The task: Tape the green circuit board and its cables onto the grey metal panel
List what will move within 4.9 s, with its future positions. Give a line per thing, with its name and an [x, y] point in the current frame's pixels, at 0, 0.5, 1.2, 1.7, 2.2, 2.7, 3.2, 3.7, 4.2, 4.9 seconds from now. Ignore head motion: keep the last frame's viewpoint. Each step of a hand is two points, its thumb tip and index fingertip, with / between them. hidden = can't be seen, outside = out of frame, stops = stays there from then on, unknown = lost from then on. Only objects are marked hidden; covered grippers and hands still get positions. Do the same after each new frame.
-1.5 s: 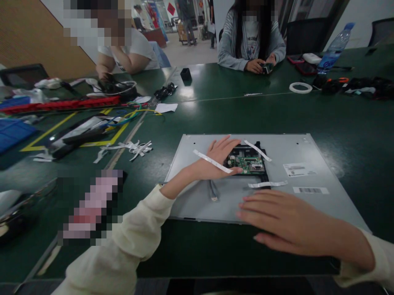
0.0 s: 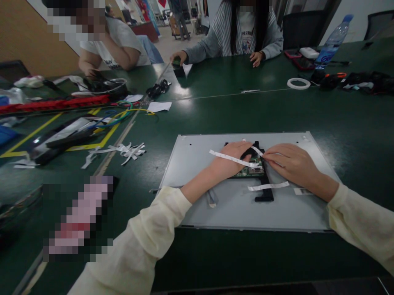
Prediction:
long white tape strip: [233, 159] [233, 160] [185, 174] [186, 182] [186, 184] [189, 193] [193, 196] [237, 191] [240, 197] [246, 203]
white tape strip: [259, 152] [264, 147] [213, 154] [210, 168] [211, 167] [212, 171] [215, 165] stops
left hand: [250, 157]/[255, 147] [250, 156]/[252, 137] [214, 173]/[210, 148] [207, 177]/[215, 164] [211, 175]/[216, 172] [211, 188]/[221, 171] [217, 189]/[226, 175] [260, 180]/[267, 174] [267, 185]/[260, 189] [262, 184]/[257, 186]
right hand: [270, 161]/[264, 160] [275, 151]/[270, 150] [227, 166]/[221, 163] [220, 185]/[217, 183] [218, 191]/[216, 186] [217, 235]/[215, 196] [280, 167]/[274, 167] [277, 188]/[276, 187] [276, 183]/[271, 187] [277, 182]/[272, 179]

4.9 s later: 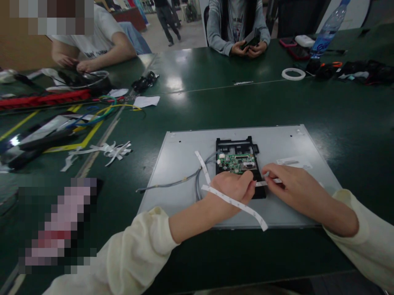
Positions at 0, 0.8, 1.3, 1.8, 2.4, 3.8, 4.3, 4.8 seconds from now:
long white tape strip: [236, 203] [238, 196] [236, 196] [233, 195] [256, 148] [251, 149] [251, 150] [254, 152]
left hand: [253, 183]/[248, 186] [249, 183]/[244, 181] [243, 184]/[242, 181] [244, 184]/[242, 181] [243, 182]/[241, 181] [239, 148]/[246, 141] stops
right hand: [269, 180]/[263, 177] [271, 180]/[268, 173] [272, 189]/[257, 180] [271, 210]/[262, 211] [271, 157]/[263, 154] [267, 166]/[257, 161] [268, 174]/[259, 167] [272, 169]/[262, 167]

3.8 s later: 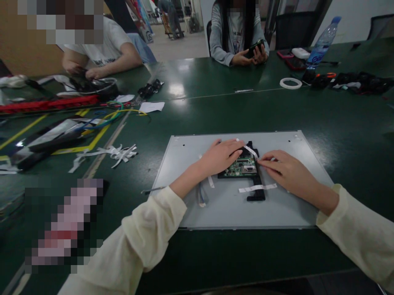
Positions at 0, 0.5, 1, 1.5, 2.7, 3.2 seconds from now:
grey metal panel: [241, 180] [241, 180] [241, 180] [241, 180] [246, 186] [264, 178]
long white tape strip: [252, 152] [252, 153] [255, 155] [265, 161] stops
left hand: [241, 151]/[248, 145] [241, 153]/[248, 146] [241, 153]/[248, 145] [227, 158]/[227, 137] [164, 246]/[161, 225] [167, 241]/[164, 222]
right hand: [267, 168]/[258, 164] [268, 176]/[259, 169] [272, 172]/[263, 169] [274, 166]/[265, 159] [273, 235]/[265, 197] [277, 217]/[275, 181]

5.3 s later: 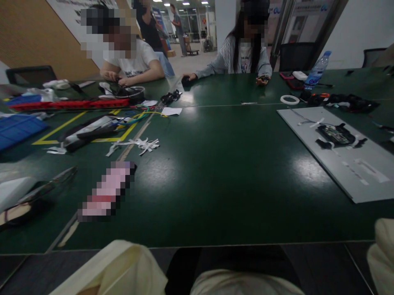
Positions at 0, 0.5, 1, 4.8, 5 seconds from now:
green circuit board in black bracket with cables: [336, 134] [336, 134] [336, 134] [310, 125] [272, 145]

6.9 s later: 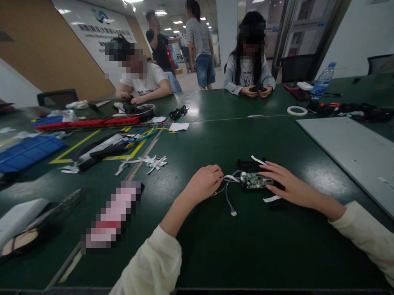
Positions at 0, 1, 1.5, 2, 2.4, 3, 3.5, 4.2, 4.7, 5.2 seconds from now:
grey metal panel: [361, 154] [361, 154] [361, 154] [361, 154] [361, 154] [361, 154] [361, 154] [371, 159] [350, 164] [334, 187]
green circuit board in black bracket with cables: [257, 179] [257, 179] [257, 179] [257, 179] [257, 179] [257, 179] [257, 179] [257, 179] [254, 179] [245, 177]
white tape strip: [230, 178] [229, 171] [207, 154] [157, 161] [159, 162] hidden hidden hidden hidden hidden
left hand: [222, 179]/[224, 180] [219, 175]/[225, 172] [194, 160]/[197, 155] [152, 164]/[153, 167] [157, 167]/[155, 166] [158, 161]/[153, 157] [199, 159]/[196, 149] [252, 196]/[249, 162] [251, 195]/[249, 159] [240, 201]/[237, 159]

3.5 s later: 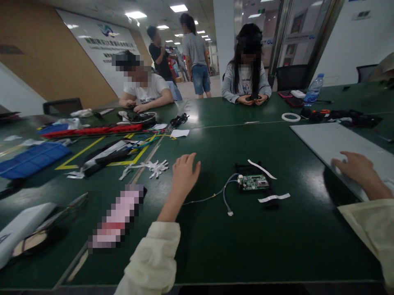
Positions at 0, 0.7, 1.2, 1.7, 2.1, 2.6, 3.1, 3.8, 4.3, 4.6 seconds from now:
grey metal panel: [355, 160] [350, 161] [332, 165] [316, 186] [261, 185] [254, 185] [248, 185] stops
green circuit board in black bracket with cables: [254, 181] [254, 181] [250, 181] [241, 180] [241, 175] [242, 175] [249, 177] [242, 173] [250, 176] [251, 176]
white tape strip: [274, 197] [274, 197] [274, 197] [274, 197] [274, 197] [274, 197] hidden hidden [282, 180] [278, 179]
left hand: [199, 163]/[196, 154] [247, 197]/[245, 165] [246, 196]/[245, 162] [236, 201]/[233, 162] [235, 191]/[236, 155] [236, 190]/[238, 160] [245, 191]/[243, 157] [239, 186]/[237, 154] [247, 191]/[246, 158] [248, 192]/[246, 158]
right hand: [334, 158]/[340, 154] [330, 160]/[337, 160] [315, 174]/[318, 163] [295, 200]/[290, 179] [280, 221]/[263, 192] [300, 182]/[294, 170] [294, 181]/[289, 166] [273, 198]/[270, 200] [292, 183]/[289, 188] [292, 181]/[287, 181]

